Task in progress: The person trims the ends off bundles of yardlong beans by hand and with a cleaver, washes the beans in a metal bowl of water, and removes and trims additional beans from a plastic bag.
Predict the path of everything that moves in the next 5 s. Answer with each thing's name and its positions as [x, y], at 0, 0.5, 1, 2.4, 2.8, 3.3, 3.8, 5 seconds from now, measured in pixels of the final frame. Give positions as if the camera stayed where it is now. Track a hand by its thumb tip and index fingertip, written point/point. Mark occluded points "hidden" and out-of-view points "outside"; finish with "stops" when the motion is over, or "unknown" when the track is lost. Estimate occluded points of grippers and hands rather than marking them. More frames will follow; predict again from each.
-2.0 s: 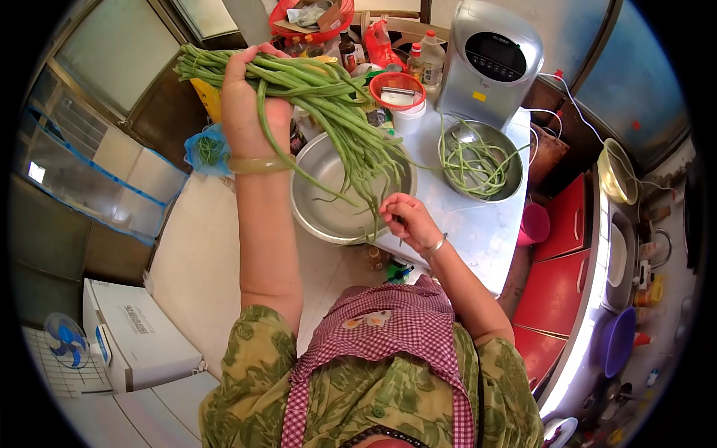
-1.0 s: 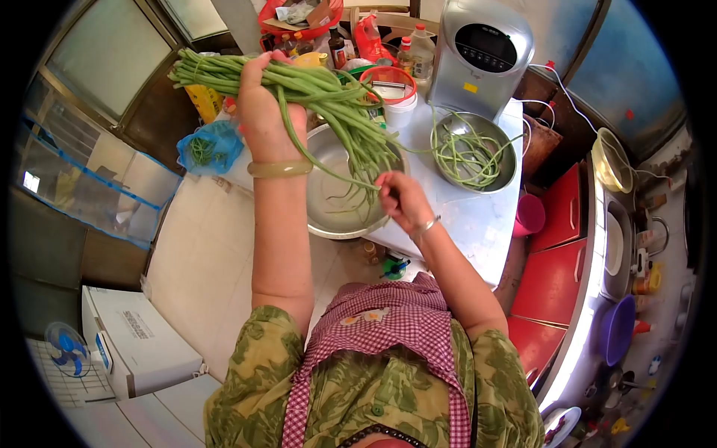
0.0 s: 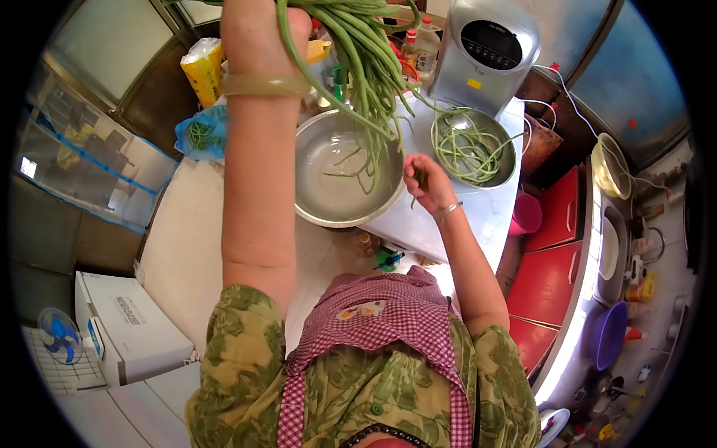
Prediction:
bundle of yardlong beans: [353, 34] [361, 24] [298, 24] [340, 2] [325, 3] outside [263, 14] [321, 6]
handful of thin bean tips: [419, 179] [398, 192] [420, 217] [368, 208] [367, 198] [374, 210] [403, 242] [384, 179]
right hand: [416, 163]/[408, 162] [398, 178]/[390, 181] [410, 206]/[408, 207] [360, 194]/[351, 182] [363, 186]/[354, 172] [365, 196]/[356, 201] [399, 240]/[389, 241] [381, 163]/[375, 161]

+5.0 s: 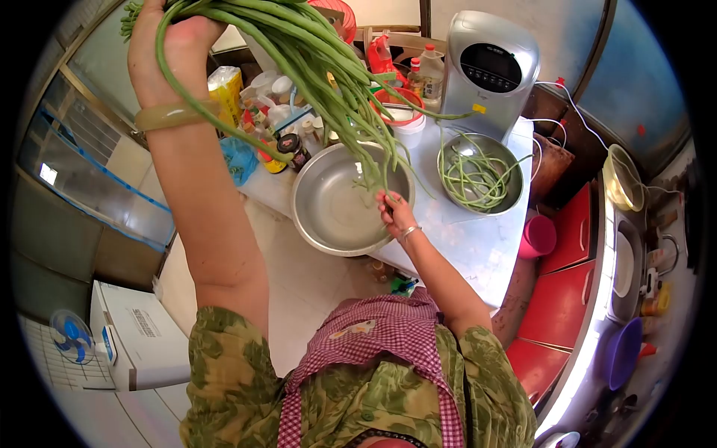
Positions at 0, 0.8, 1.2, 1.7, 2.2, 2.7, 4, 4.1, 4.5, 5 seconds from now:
bundle of yardlong beans: [308, 56] [291, 68] [291, 72] [297, 67] [316, 73] [381, 81] [554, 401] [545, 423] outside outside
handful of thin bean tips: [389, 209] [398, 219] [397, 212] [378, 249] [394, 287] [439, 290] hidden hidden outside outside
left hand: outside [179, 12]/[186, 8] [188, 15]/[195, 9] [202, 3]/outside [239, 14]/[248, 13] outside [615, 359]/[616, 359] [593, 400]/[593, 400] outside outside
right hand: [386, 194]/[380, 193] [395, 204]/[384, 205] [395, 200]/[390, 200] [376, 244]/[367, 245] [386, 280]/[378, 285] [440, 274]/[432, 272] outside outside outside outside

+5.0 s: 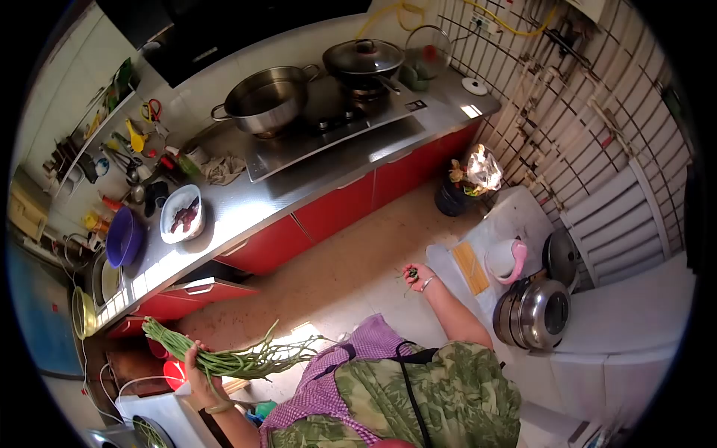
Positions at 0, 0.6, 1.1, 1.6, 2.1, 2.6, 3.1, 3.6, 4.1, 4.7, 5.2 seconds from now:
bundle of yardlong beans: [224, 362] [257, 340] [322, 276] [346, 263] [318, 249] [250, 341] [220, 403] [163, 383] [165, 418] outside [151, 429]
handful of thin bean tips: [411, 273] [436, 272] [462, 202] hidden hidden hidden hidden hidden hidden hidden hidden
left hand: [193, 346]/[186, 336] [249, 326]/[249, 327] [305, 262]/[306, 264] [333, 252]/[329, 255] [340, 249]/[319, 246] [270, 331]/[248, 337] [228, 391]/[214, 399] [172, 371]/[155, 404] [164, 409]/[162, 415] [190, 444]/outside [143, 425]/[149, 435]
right hand: [409, 264]/[408, 267] [433, 264]/[432, 266] [459, 194]/[459, 195] [481, 167]/[478, 168] [353, 217]/[338, 220] [239, 336]/[224, 334] [210, 402]/[195, 393] [152, 383]/[149, 381] [127, 371]/[133, 375] [76, 219]/[77, 219] [85, 134]/[88, 133]

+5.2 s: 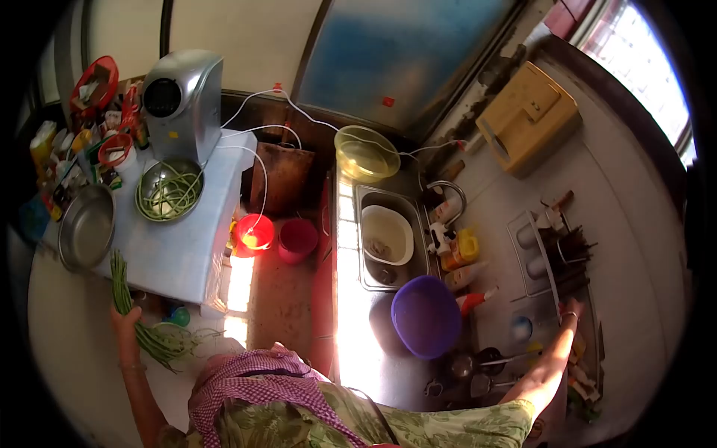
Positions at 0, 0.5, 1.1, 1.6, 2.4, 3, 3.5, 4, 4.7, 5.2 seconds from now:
bundle of yardlong beans: [130, 319] [157, 297] [128, 286] [118, 276] [130, 269] [137, 275] [137, 275] [125, 283] [90, 269] [90, 270]
cleaver with wooden handle: hidden [578, 292] [379, 229] [169, 253] [183, 275] [152, 255] [153, 256] [159, 251] [184, 248] [184, 248]
left hand: [135, 308]/[125, 293] [162, 291]/[154, 279] [132, 280]/[126, 270] [121, 278]/[120, 273] [135, 267]/[137, 267] [140, 274]/[139, 275] [140, 275]/[140, 275] [129, 284]/[127, 283] [91, 267]/[95, 264] [94, 270]/[96, 267]
right hand: [572, 294]/[569, 298] [585, 278]/[586, 281] [399, 241]/[402, 230] [168, 263]/[165, 249] [183, 282]/[183, 290] [152, 262]/[156, 262] [156, 263]/[161, 266] [160, 264]/[166, 253] [119, 267]/[120, 261] [92, 248]/[90, 244]

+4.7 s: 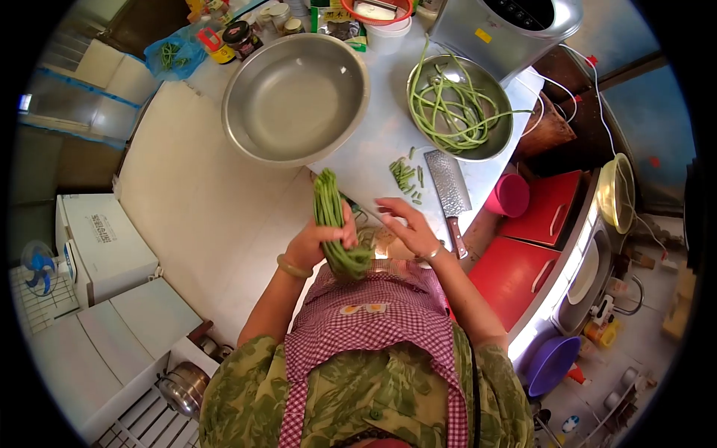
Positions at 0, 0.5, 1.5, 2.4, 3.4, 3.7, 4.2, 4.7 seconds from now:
bundle of yardlong beans: [334, 230] [334, 231] [277, 244] [269, 117] [286, 107] [290, 107] [287, 106] [279, 106]
left hand: [341, 232]/[347, 220] [348, 240]/[350, 230] [184, 194]/[192, 178] [251, 74]/[254, 73] [286, 118]/[254, 88] [282, 122]/[256, 92] [275, 99]/[260, 96] [258, 94]/[265, 92]
right hand: [383, 224]/[380, 205] [357, 202]/[354, 195] [402, 202]/[402, 206] [292, 103]/[296, 104] [323, 101]/[326, 83] [317, 75]/[320, 58] [315, 68]/[310, 52] [291, 102]/[301, 92]

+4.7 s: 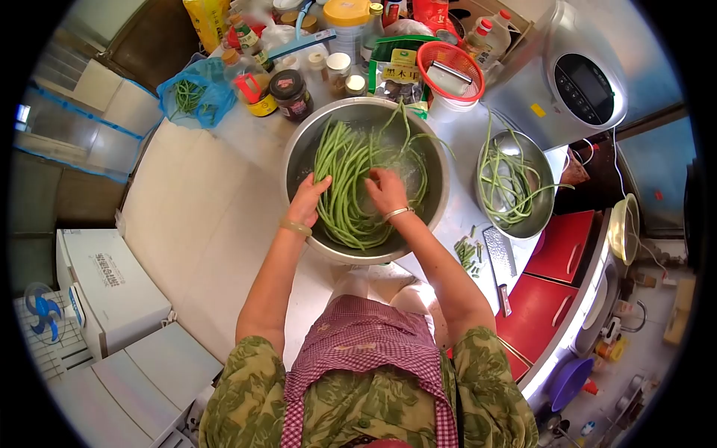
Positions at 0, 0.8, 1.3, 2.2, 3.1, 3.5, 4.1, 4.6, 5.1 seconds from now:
bundle of yardlong beans: [350, 188] [372, 192] stops
handful of cut bean stem ends: [467, 253] [466, 250] [463, 247] [465, 263] [486, 281] [481, 298] [448, 351] [385, 410] outside
left hand: [330, 176]/[334, 170] [400, 248]/[401, 242] [435, 285]/[434, 282] [393, 297]/[397, 293] [461, 285]/[464, 272] [473, 273]/[473, 268] [470, 383]/[472, 384] outside [368, 414]/[368, 410]
right hand: [366, 185]/[372, 172] [468, 255]/[471, 247] [463, 247]/[483, 235] [467, 258]/[483, 252] [504, 274]/[501, 270] [503, 298]/[499, 294] [471, 359]/[466, 357] [399, 425]/[396, 424] outside

